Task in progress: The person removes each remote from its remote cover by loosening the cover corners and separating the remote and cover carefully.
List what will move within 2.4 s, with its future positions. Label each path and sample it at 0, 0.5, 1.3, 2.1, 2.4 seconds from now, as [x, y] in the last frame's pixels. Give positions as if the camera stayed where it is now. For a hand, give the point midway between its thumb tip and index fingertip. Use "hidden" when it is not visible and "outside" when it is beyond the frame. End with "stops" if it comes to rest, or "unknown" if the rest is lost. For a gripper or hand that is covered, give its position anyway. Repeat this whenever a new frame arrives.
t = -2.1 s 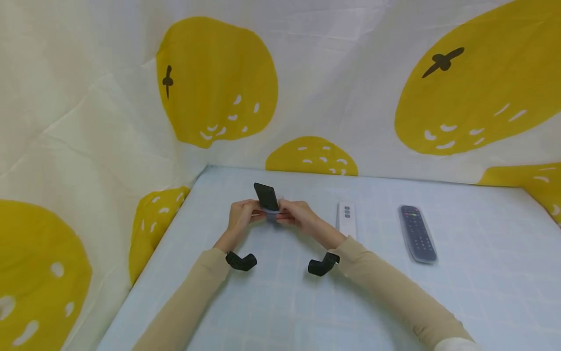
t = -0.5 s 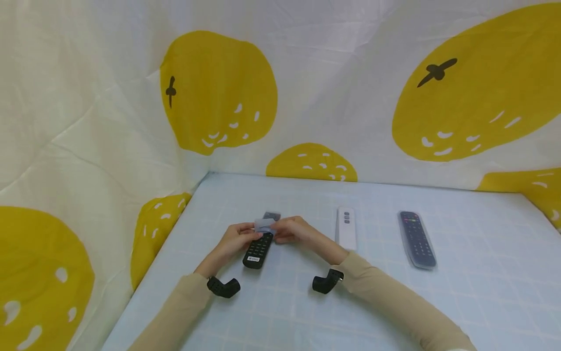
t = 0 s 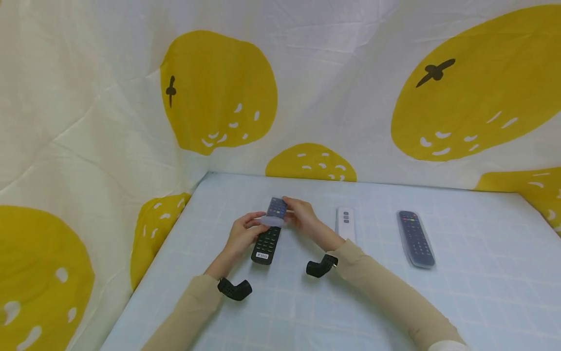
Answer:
black remote control: [270, 231] [273, 226] [277, 220] stops
left hand: [265, 221] [273, 230] [276, 228] stops
right hand: [282, 201] [284, 193] [284, 183] [277, 183] [279, 182]

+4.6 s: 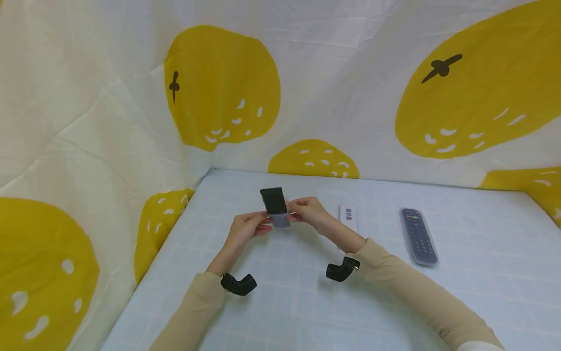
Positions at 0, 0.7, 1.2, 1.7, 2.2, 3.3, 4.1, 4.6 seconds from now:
left hand: [266, 215] [271, 214] [271, 216] [271, 219] [269, 220] [272, 217] [274, 218] [276, 221]
right hand: [287, 208] [291, 212] [291, 216] [291, 220] stops

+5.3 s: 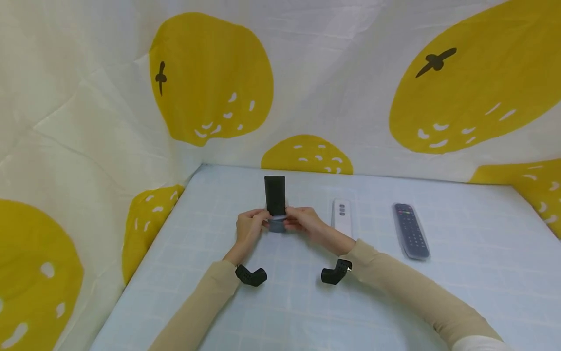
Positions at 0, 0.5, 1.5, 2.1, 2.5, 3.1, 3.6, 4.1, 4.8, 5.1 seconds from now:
black remote control: [276, 203] [275, 206] [277, 204] [278, 204] [275, 208] [276, 209] [274, 214] [275, 214] [270, 223] [267, 234]
left hand: [268, 216] [267, 219] [267, 219] [268, 220] [266, 221] [265, 223] [265, 225] [266, 226] [264, 230] [262, 235]
right hand: [283, 215] [282, 218] [284, 220] [287, 220] [285, 225] [285, 228] [284, 228] [285, 231] [283, 232] [281, 234]

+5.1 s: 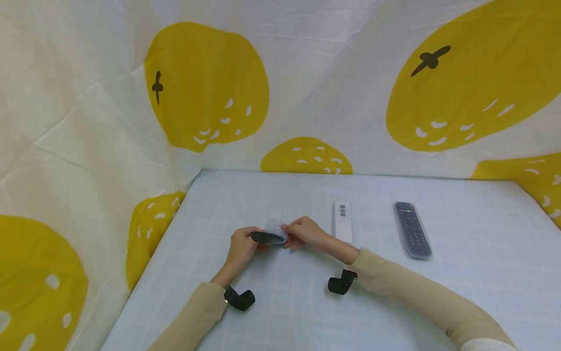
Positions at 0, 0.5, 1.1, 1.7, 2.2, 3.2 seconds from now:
black remote control: [267, 237] [260, 259] [276, 238] [284, 238] [285, 233] hidden
translucent silicone remote cover: [277, 230] [275, 232] [283, 205] [288, 206] [285, 201] hidden
left hand: [263, 238] [267, 235] [274, 215] [285, 230] [284, 227] unknown
right hand: [281, 236] [280, 232] [288, 200] [293, 199] [290, 194] unknown

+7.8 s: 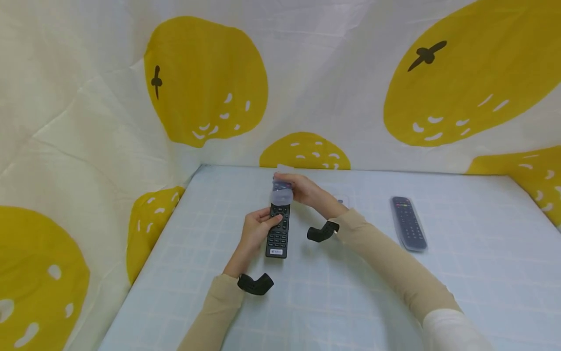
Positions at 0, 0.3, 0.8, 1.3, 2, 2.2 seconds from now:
right hand: [275, 177] [277, 178] [281, 174] [283, 169] [283, 178] unknown

